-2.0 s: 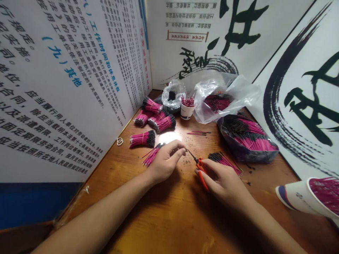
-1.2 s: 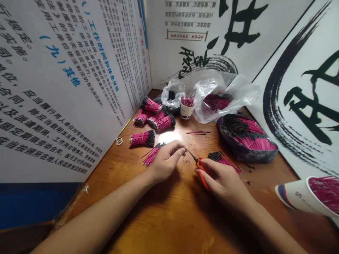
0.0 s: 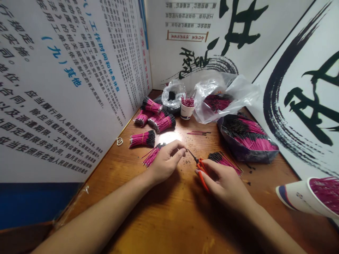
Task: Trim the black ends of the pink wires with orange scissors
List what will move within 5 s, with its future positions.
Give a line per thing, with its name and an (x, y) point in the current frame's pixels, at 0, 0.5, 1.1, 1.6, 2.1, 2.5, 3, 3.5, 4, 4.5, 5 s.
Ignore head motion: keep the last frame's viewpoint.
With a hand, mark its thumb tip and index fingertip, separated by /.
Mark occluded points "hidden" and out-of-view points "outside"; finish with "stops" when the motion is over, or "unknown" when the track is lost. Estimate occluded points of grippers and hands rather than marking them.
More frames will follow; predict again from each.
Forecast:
orange scissors: (200, 165) (199, 165) (214, 158) (211, 164) (208, 168) (223, 170) (201, 167) stops
pink wire with black end: (184, 148) (184, 148) (172, 149) hidden hidden hidden hidden hidden hidden hidden hidden
pink wire with black end: hidden hidden hidden hidden (198, 165) (211, 180) (188, 158) (184, 150) stops
left hand: (186, 149)/(186, 154) (187, 151)/(186, 153) (176, 148)/(172, 152) (167, 146)/(165, 147) (175, 149)/(174, 152) (193, 168)/(193, 165) (187, 165)/(190, 163) (183, 152)/(186, 156) (187, 152)/(189, 157) stops
right hand: (198, 171)/(203, 178) (198, 171)/(201, 176) (216, 165)/(219, 166) (215, 171)/(217, 171) (212, 173)/(214, 174) (214, 171)/(215, 171) (199, 174)/(205, 179) (200, 172)/(206, 177) (199, 174)/(203, 178) (200, 173)/(204, 179) (199, 174)/(207, 183)

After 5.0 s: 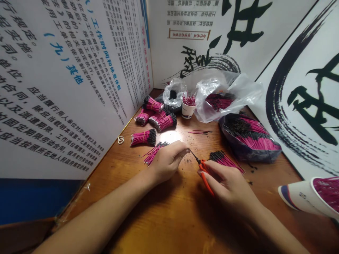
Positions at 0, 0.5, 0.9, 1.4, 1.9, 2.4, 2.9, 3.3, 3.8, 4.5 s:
right hand: (201, 173)/(208, 181) (201, 173)/(205, 179) (201, 172)/(204, 177) (202, 172)/(205, 178) (201, 172)/(203, 175) stops

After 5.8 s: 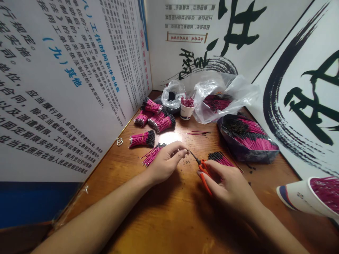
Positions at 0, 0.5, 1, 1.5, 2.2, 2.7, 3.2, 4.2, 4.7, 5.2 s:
pink wire with black end: (185, 150) (185, 150) (184, 149) (183, 150) (184, 151) (184, 150) (183, 152) (183, 153) (182, 159) (184, 158)
left hand: (187, 151)/(188, 156) (188, 151)/(189, 156) (187, 150)/(186, 155) (188, 151)/(187, 153) (190, 152)/(186, 154) (191, 153)/(187, 154) (189, 152)/(186, 153) (189, 151)/(186, 150) (191, 151)/(183, 150) (193, 155)/(189, 154)
right hand: (200, 174)/(204, 179) (203, 171)/(209, 180) (203, 169)/(203, 168) (201, 173)/(203, 176) (199, 173)/(203, 181) (199, 174)/(205, 183) (201, 173)/(204, 179) (201, 174)/(202, 177) (201, 173)/(203, 177) (201, 170)/(205, 176)

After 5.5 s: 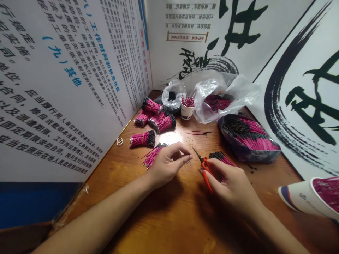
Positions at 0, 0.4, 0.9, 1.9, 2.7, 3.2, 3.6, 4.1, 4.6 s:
orange scissors: (204, 164) (202, 166) (201, 167) (214, 159) (212, 166) (206, 169) (204, 162) (211, 154) (209, 157)
pink wire with black end: hidden hidden hidden hidden (203, 179) (197, 170) (190, 164) (191, 143) (194, 143)
left hand: (194, 157)/(190, 159) (195, 158)/(190, 160) (191, 153)/(182, 158) (169, 147)/(165, 149) (200, 174)/(198, 168) (196, 174)/(198, 176) (191, 168)/(193, 169) (196, 143)/(195, 146) (197, 144)/(196, 145)
right hand: (202, 171)/(205, 176) (201, 173)/(202, 176) (201, 174)/(201, 175) (218, 164)/(222, 169) (202, 172)/(206, 172) (197, 176)/(200, 178) (201, 169)/(203, 173) (208, 160)/(207, 161) (208, 163)/(210, 167)

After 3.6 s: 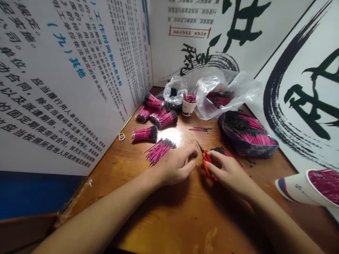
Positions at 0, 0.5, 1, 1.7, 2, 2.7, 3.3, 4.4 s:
orange scissors: (206, 156) (213, 148) (211, 151) stops
pink wire with black end: (193, 157) (194, 137) stops
left hand: (194, 161)/(196, 162) (199, 138)/(198, 140) stops
right hand: (203, 162)/(205, 166) (210, 154)/(209, 155) (210, 156)/(212, 161) stops

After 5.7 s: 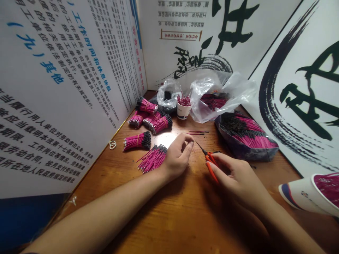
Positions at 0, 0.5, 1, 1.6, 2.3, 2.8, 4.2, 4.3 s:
left hand: (193, 142)/(194, 145) (194, 143)/(195, 146) (194, 143)/(195, 146) (194, 144)/(194, 146) (194, 144)/(193, 146) (194, 144)/(193, 145) (199, 148)/(196, 150) (199, 148)/(197, 151)
right hand: (207, 165)/(210, 170) (207, 165)/(209, 171) (209, 163)/(211, 170) (208, 166)/(210, 170) (207, 165)/(209, 172) (207, 165)/(208, 170) (211, 161)/(214, 166) (211, 163)/(216, 167)

